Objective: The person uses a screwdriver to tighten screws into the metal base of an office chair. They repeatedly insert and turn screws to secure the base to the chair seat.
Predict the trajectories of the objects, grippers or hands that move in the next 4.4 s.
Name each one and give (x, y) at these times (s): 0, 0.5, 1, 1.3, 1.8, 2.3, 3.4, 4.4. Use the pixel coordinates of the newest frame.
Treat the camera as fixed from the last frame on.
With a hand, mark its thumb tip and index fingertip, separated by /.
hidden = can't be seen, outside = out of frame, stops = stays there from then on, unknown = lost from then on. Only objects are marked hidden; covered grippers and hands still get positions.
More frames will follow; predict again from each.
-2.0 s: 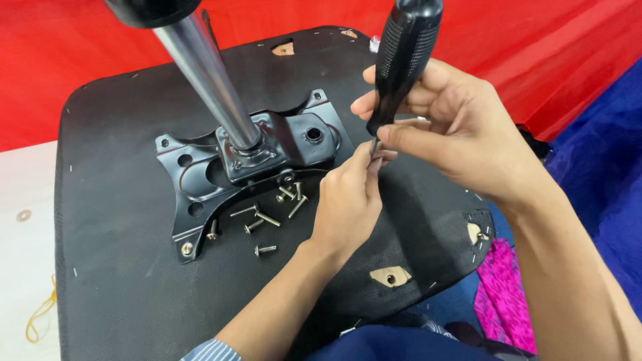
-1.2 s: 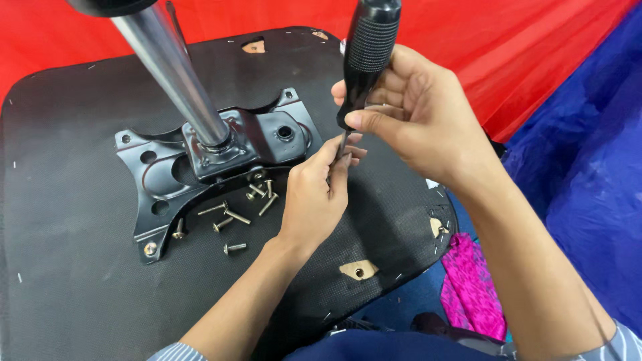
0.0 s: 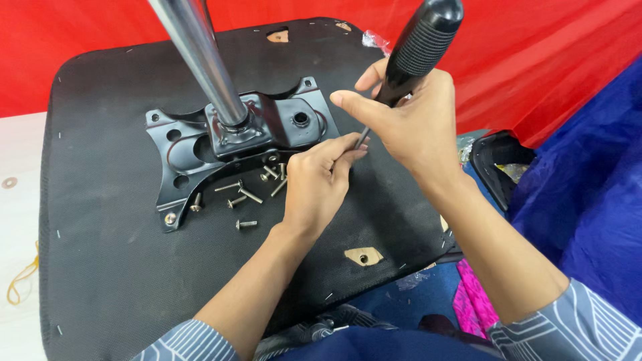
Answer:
black-handled screwdriver: (406, 68) (416, 74) (403, 58) (397, 57) (378, 50) (361, 64) (391, 58) (385, 59)
silver screw: hidden hidden (366, 165) (369, 167) (372, 170) (371, 171) hidden (369, 182)
left hand: (354, 153)/(361, 138) (356, 154)/(369, 130) (362, 147)/(369, 138) (365, 147)/(371, 133) (367, 146)/(370, 134) (374, 148)/(365, 144) (361, 158)/(367, 141) (362, 156)/(370, 143)
right hand: (341, 102)/(364, 94) (379, 117)/(384, 79) (363, 109)/(358, 66) (384, 111)/(364, 71) (364, 102)/(353, 58) (350, 127)/(359, 85) (360, 111)/(353, 54) (380, 118)/(354, 74)

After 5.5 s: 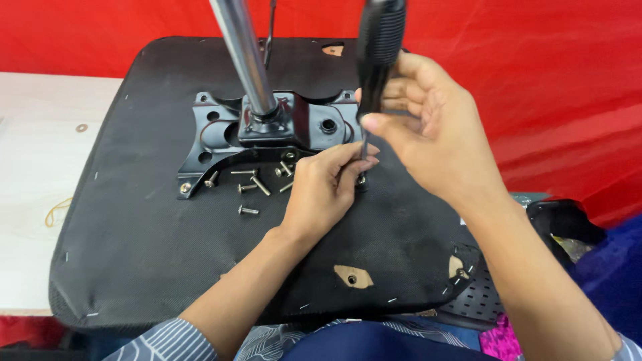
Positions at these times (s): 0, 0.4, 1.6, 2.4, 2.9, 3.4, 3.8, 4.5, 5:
black-handled screwdriver: (377, 60) (388, 73) (390, 68) (344, 81) (395, 71) (435, 60) (435, 75) (397, 59) (313, 67)
left hand: (364, 159)/(372, 148) (371, 162)/(369, 154) (373, 159)/(377, 149) (376, 166)/(366, 164) (370, 163)/(381, 158) (389, 166)/(402, 155) (411, 167)/(401, 150) (397, 143)/(383, 172) (424, 175)/(406, 188)
right hand: (366, 125)/(372, 73) (347, 131)/(370, 90) (367, 132)/(373, 87) (342, 145)/(345, 103) (422, 119)/(355, 119) (399, 41)/(409, 76) (385, 58)/(397, 80) (368, 41)/(382, 67) (266, 49)/(299, 70)

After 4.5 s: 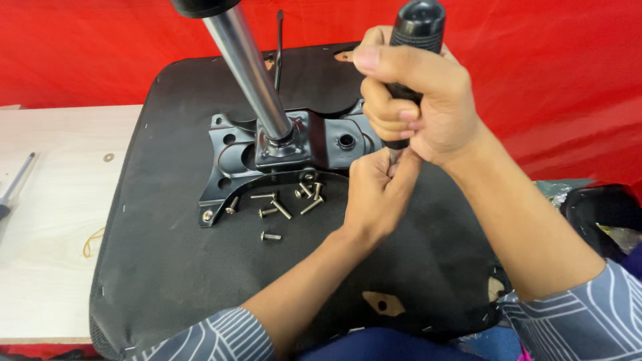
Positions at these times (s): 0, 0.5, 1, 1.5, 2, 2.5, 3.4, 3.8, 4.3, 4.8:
black-handled screwdriver: (409, 75) (318, 91) (393, 78) (417, 61) (421, 71) (391, 89) (422, 81) (387, 86) (369, 75) (392, 88)
left hand: (415, 153)/(401, 185) (446, 184)/(427, 197) (412, 144)/(388, 183) (421, 147)/(397, 180) (455, 176)/(435, 164) (414, 153)/(399, 175) (391, 173)/(403, 164) (382, 182)/(397, 176) (376, 118)/(349, 94) (368, 108)/(366, 95)
right hand: (376, 58)/(393, 83) (268, 79)/(303, 96) (356, 81)/(375, 78) (390, 41)/(411, 85) (382, 41)/(396, 69) (350, 99)/(361, 99) (380, 96)/(385, 93) (343, 88)/(355, 107) (397, 54)/(356, 71) (403, 109)/(391, 54)

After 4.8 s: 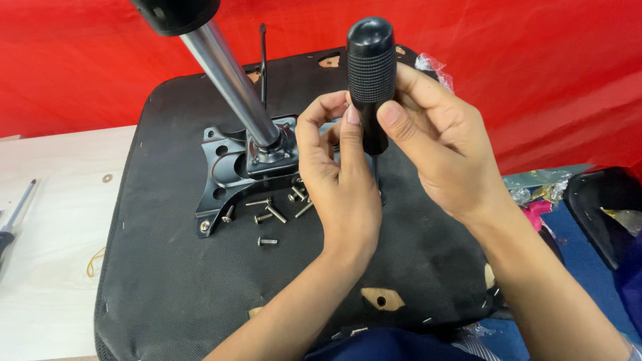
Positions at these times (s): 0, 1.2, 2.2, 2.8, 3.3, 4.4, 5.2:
black-handled screwdriver: (372, 95) (396, 90) (382, 83) (387, 85) (386, 101) (413, 109) (391, 92)
silver screw: hidden (373, 200) (358, 194) (367, 192) (373, 180) hidden (375, 186)
left hand: (352, 115)/(349, 104) (421, 134)/(413, 145) (387, 146)/(379, 107) (382, 145)/(397, 112) (382, 160)/(371, 129) (410, 165)/(418, 149) (392, 156)/(374, 128)
right hand: (382, 114)/(368, 64) (390, 127)/(377, 93) (374, 139)/(381, 100) (372, 136)/(381, 84) (353, 144)/(382, 99) (378, 154)/(368, 103) (361, 145)/(370, 110)

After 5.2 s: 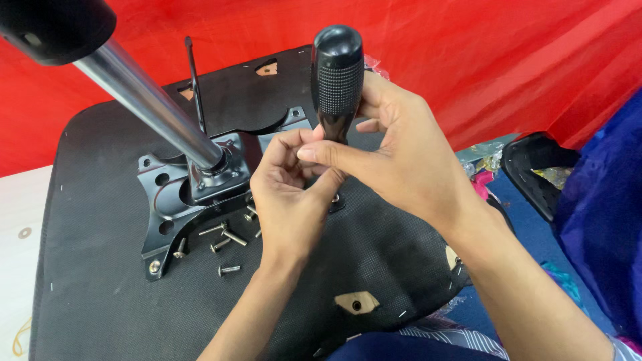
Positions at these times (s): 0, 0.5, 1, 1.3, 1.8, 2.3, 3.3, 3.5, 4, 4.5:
black-handled screwdriver: (336, 98) (319, 98) (321, 99) (301, 88) (366, 98) (330, 103) (322, 90) (319, 99) (328, 95) (319, 105)
left hand: (348, 162)/(325, 136) (335, 171)/(318, 139) (339, 173)/(331, 166) (331, 168)/(326, 160) (343, 182)/(348, 175) (348, 181)/(327, 149) (333, 178)/(336, 165) (332, 182)/(337, 167) (340, 195)/(338, 162) (343, 184)/(337, 171)
right hand: (314, 158)/(317, 120) (321, 161)/(318, 125) (313, 165)/(317, 144) (329, 150)/(314, 99) (324, 160)/(319, 118) (317, 167)/(320, 136) (327, 151)/(310, 99) (312, 163)/(311, 135) (316, 156)/(303, 107) (310, 176)/(318, 133)

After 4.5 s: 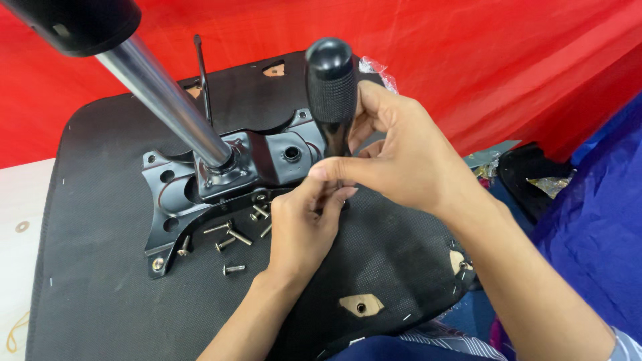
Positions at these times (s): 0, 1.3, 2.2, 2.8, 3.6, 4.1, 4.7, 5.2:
black-handled screwdriver: (332, 105) (344, 91) (357, 90) (409, 85) (322, 113) (89, 134) (19, 120) (62, 62)
silver screw: hidden (342, 215) (339, 229) outside stops
short silver screw: (225, 244) (225, 244) (225, 244) (225, 244) (158, 206) (111, 181) (131, 158) (143, 143)
left hand: (349, 185)/(344, 172) (346, 178)/(350, 162) (342, 180)/(354, 165) (348, 185)/(351, 173) (208, 254)/(211, 234) (67, 205)/(58, 199) (86, 164)/(98, 157) (113, 158)/(115, 143)
right hand: (320, 177)/(329, 133) (337, 157)/(326, 103) (339, 156)/(335, 118) (365, 130)/(381, 97) (275, 126)/(296, 99) (61, 180)/(58, 143) (14, 164)/outside (31, 100)/(62, 62)

